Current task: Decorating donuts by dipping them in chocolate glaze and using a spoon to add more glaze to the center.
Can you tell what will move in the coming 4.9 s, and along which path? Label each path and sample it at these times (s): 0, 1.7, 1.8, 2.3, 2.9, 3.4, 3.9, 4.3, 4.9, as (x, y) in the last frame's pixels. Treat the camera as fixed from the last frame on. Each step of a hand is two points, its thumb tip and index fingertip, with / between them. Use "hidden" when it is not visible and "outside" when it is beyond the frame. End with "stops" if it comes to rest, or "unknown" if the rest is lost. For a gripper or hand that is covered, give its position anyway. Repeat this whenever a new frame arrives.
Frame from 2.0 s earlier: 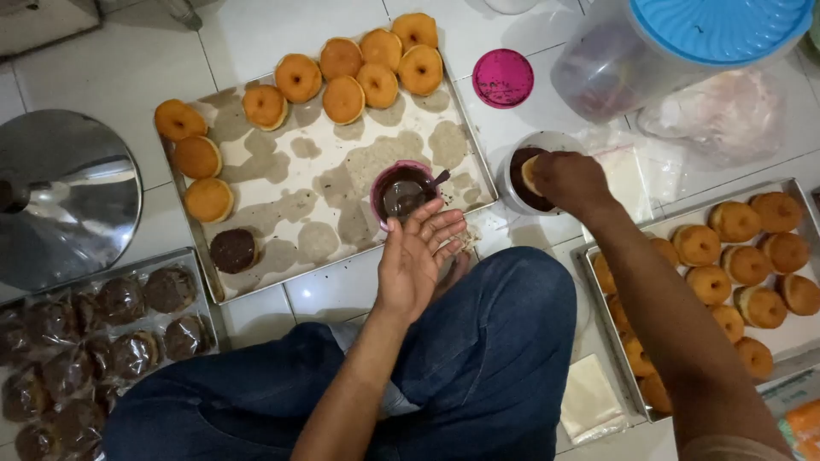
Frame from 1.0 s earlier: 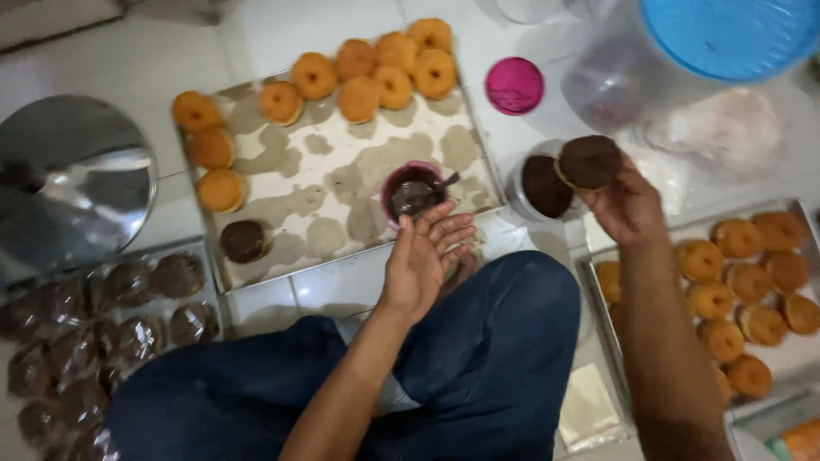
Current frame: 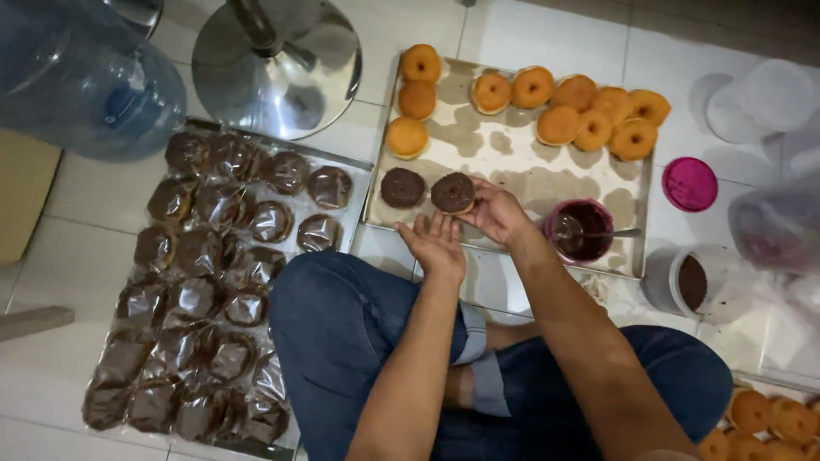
golden ring donut: (532, 87) (532, 87) (532, 87) (530, 89) (551, 87) (515, 202) (526, 207) (540, 202) (558, 209)
long metal spoon: (602, 234) (602, 234) (602, 234) (602, 234) (601, 226) (609, 218) (601, 231) (636, 232) (666, 233)
left hand: (390, 220)/(419, 213) (381, 31)/(328, 40) (380, 25)/(345, 16) (526, 95)/(527, 64) (555, 101)/(544, 77) (522, 193)/(506, 186) (534, 199)/(521, 191) (519, 188)/(528, 181) (537, 198)/(547, 184)
right hand: (471, 194)/(461, 176) outside (777, 165)/(793, 151) (655, 193)/(657, 181) (600, 229)/(605, 224) (621, 215)/(617, 207) (631, 227)/(624, 226) (681, 228)/(666, 228) (725, 227)/(700, 229)

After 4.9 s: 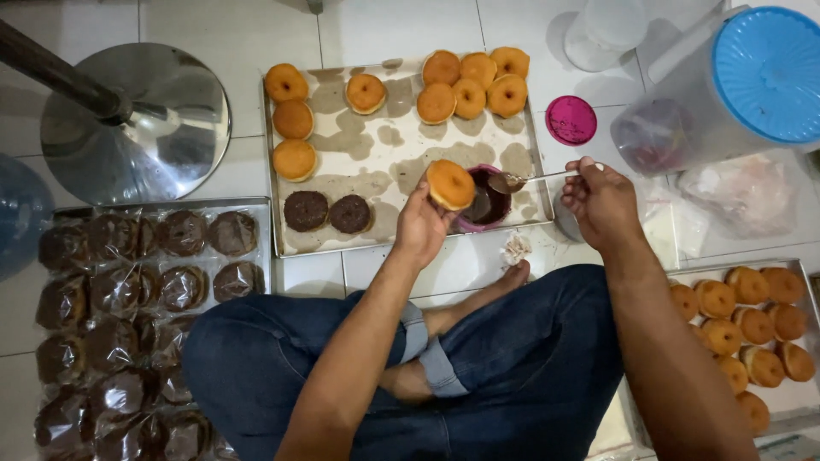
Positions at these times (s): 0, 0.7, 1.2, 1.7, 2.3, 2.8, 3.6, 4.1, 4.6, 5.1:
golden ring donut: (450, 184) (469, 194) (467, 191) (466, 187) (472, 190) (480, 196) (473, 187) (470, 189) (467, 187) (467, 196)
long metal spoon: (545, 177) (523, 149) (540, 156) (550, 182) (558, 178) (549, 173) (587, 190) (538, 190) (534, 201) (553, 179)
left hand: (425, 181)/(433, 164) (443, 186)/(461, 166) (439, 184)/(461, 167) (437, 182)/(465, 169) (445, 183)/(474, 168) (456, 188)/(480, 171) (446, 184)/(474, 163) (440, 184)/(469, 176) (438, 181)/(469, 173) (445, 185)/(478, 173)
right hand: (587, 157)/(568, 165) (569, 124)/(550, 133) (599, 144)/(577, 148) (614, 188)/(593, 187) (618, 179)/(598, 181) (600, 175)/(584, 176) (644, 185)/(626, 190) (586, 177)/(571, 183) (578, 181)/(564, 184) (604, 168)/(599, 162)

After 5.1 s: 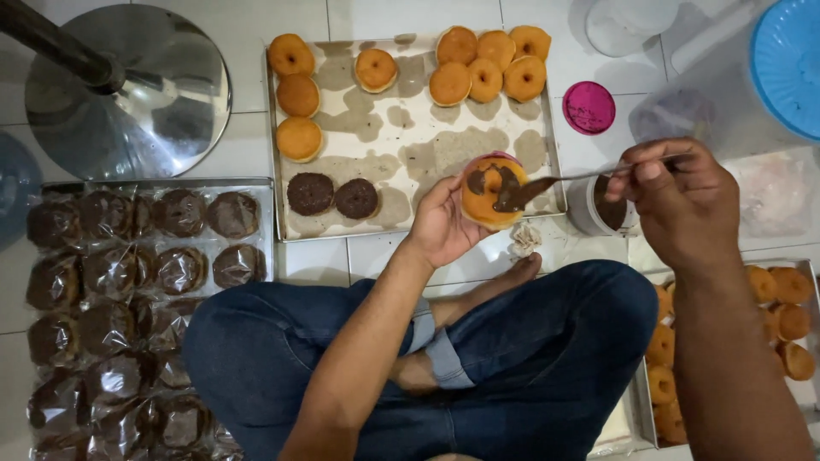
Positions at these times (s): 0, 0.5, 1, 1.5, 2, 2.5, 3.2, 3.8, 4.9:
golden ring donut: (495, 192) (503, 200) (501, 193) (500, 188) (493, 181) (489, 175) (478, 170) (464, 171) (477, 180)
long metal spoon: (583, 175) (552, 170) (568, 169) (560, 160) (552, 139) (545, 150) (569, 157) (581, 148) (584, 141)
left hand: (463, 176)/(498, 164) (472, 179)/(505, 176) (470, 175)/(501, 166) (470, 173)/(498, 160) (462, 168)/(490, 151) (462, 167)/(478, 141) (448, 162)/(477, 150) (435, 163)/(469, 155) (448, 165)/(488, 156)
right hand: (641, 166)/(635, 160) (590, 152)/(583, 149) (608, 141)/(598, 140) (597, 139)/(589, 136) (595, 112)/(591, 113) (596, 122)/(577, 133) (617, 136)/(606, 145) (650, 139)/(632, 141) (653, 130)/(634, 130)

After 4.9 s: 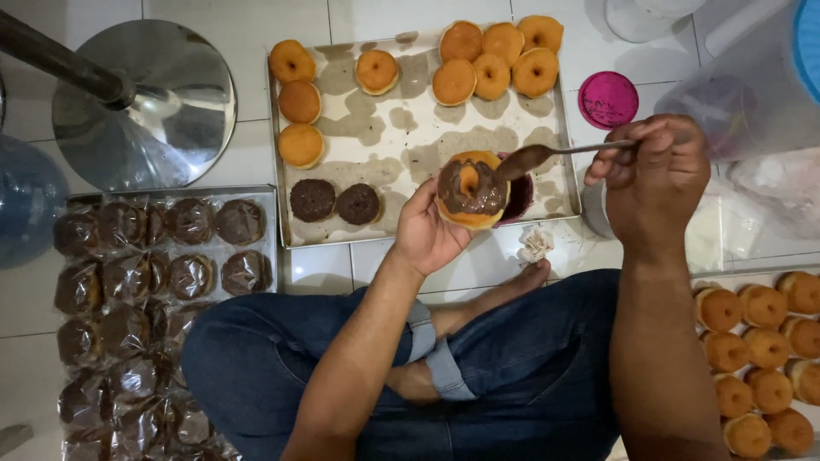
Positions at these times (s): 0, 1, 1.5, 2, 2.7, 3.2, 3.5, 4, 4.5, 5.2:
golden ring donut: (473, 190) (483, 198) (484, 178) (485, 177) (481, 174) (484, 173) (482, 173) (491, 182) (489, 179) (488, 188)
long metal spoon: (583, 149) (572, 159) (571, 152) (580, 148) (573, 176) (564, 185) (566, 179) (570, 165) (571, 177) (580, 162)
left hand: (441, 175)/(484, 163) (448, 181)/(485, 169) (452, 183)/(470, 142) (458, 188)/(465, 142) (455, 187)/(460, 140) (458, 188)/(461, 140) (450, 180)/(460, 136) (462, 186)/(475, 143) (458, 185)/(471, 142) (452, 185)/(475, 146)
right hand: (659, 137)/(640, 135) (642, 160)/(626, 159) (631, 153)/(617, 153) (647, 136)/(628, 142) (628, 172)/(616, 175) (615, 187)/(602, 189) (629, 183)/(608, 178) (639, 165)/(619, 160) (637, 160)/(618, 165) (652, 142)/(632, 154)

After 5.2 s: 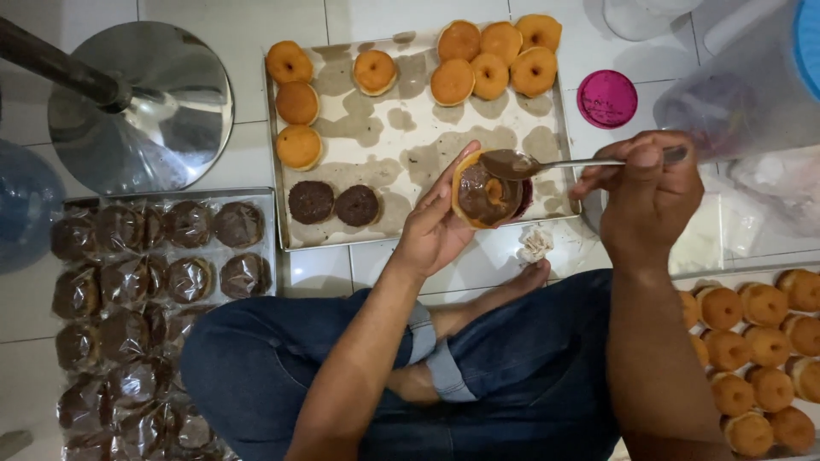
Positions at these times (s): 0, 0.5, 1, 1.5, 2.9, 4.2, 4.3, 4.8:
golden ring donut: (487, 190) (477, 180) (468, 174) (472, 178) (461, 165) (465, 173) stops
long metal spoon: (580, 163) (601, 169) (587, 178) (571, 170) (551, 177) (556, 171) (570, 161) (555, 171)
left hand: (451, 187)/(474, 147) (440, 177)/(464, 140) (433, 173)/(452, 134) (433, 174)/(460, 137) (428, 167)/(439, 129) (424, 164)/(464, 150) stops
right hand: (653, 142)/(632, 154) (676, 152)/(652, 162) (657, 165)/(638, 170) (644, 158)/(623, 161) (616, 179)/(599, 170) (625, 153)/(601, 158) (639, 146)/(615, 153) (625, 163)/(604, 163)

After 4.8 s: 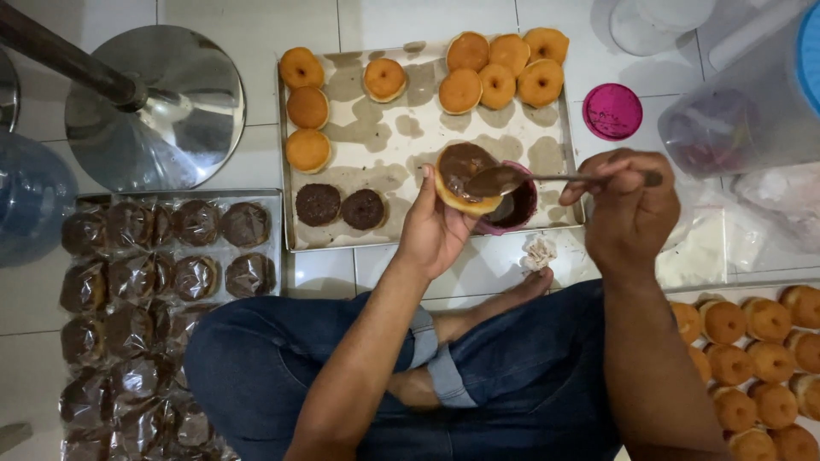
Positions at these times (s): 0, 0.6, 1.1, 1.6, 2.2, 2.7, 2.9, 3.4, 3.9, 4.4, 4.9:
golden ring donut: (468, 178) (474, 188) (476, 197) (478, 198) (479, 191) (471, 180) (471, 178) (470, 173) (474, 186) (483, 198) (481, 179)
long metal spoon: (561, 178) (571, 174) (587, 184) (567, 189) (573, 183) (570, 181) (568, 174) (575, 169) (585, 177) (592, 174) (582, 181)
left hand: (428, 168)/(467, 154) (437, 170)/(486, 167) (449, 173)/(495, 181) (451, 177)/(496, 183) (442, 173)/(487, 171) (429, 173)/(472, 161) (427, 173)/(471, 159) (430, 175)/(462, 151) (431, 174)/(482, 164) (437, 178)/(488, 167) (445, 183)/(465, 145)
right hand: (630, 172)/(609, 171) (645, 171)/(617, 171) (670, 172)/(638, 174) (640, 189)/(608, 184) (645, 170)/(614, 172) (637, 173)/(614, 174) (638, 169)/(616, 172) (647, 166)/(622, 166) (663, 166)/(631, 169) (671, 154)/(643, 163) (654, 152)/(623, 167)

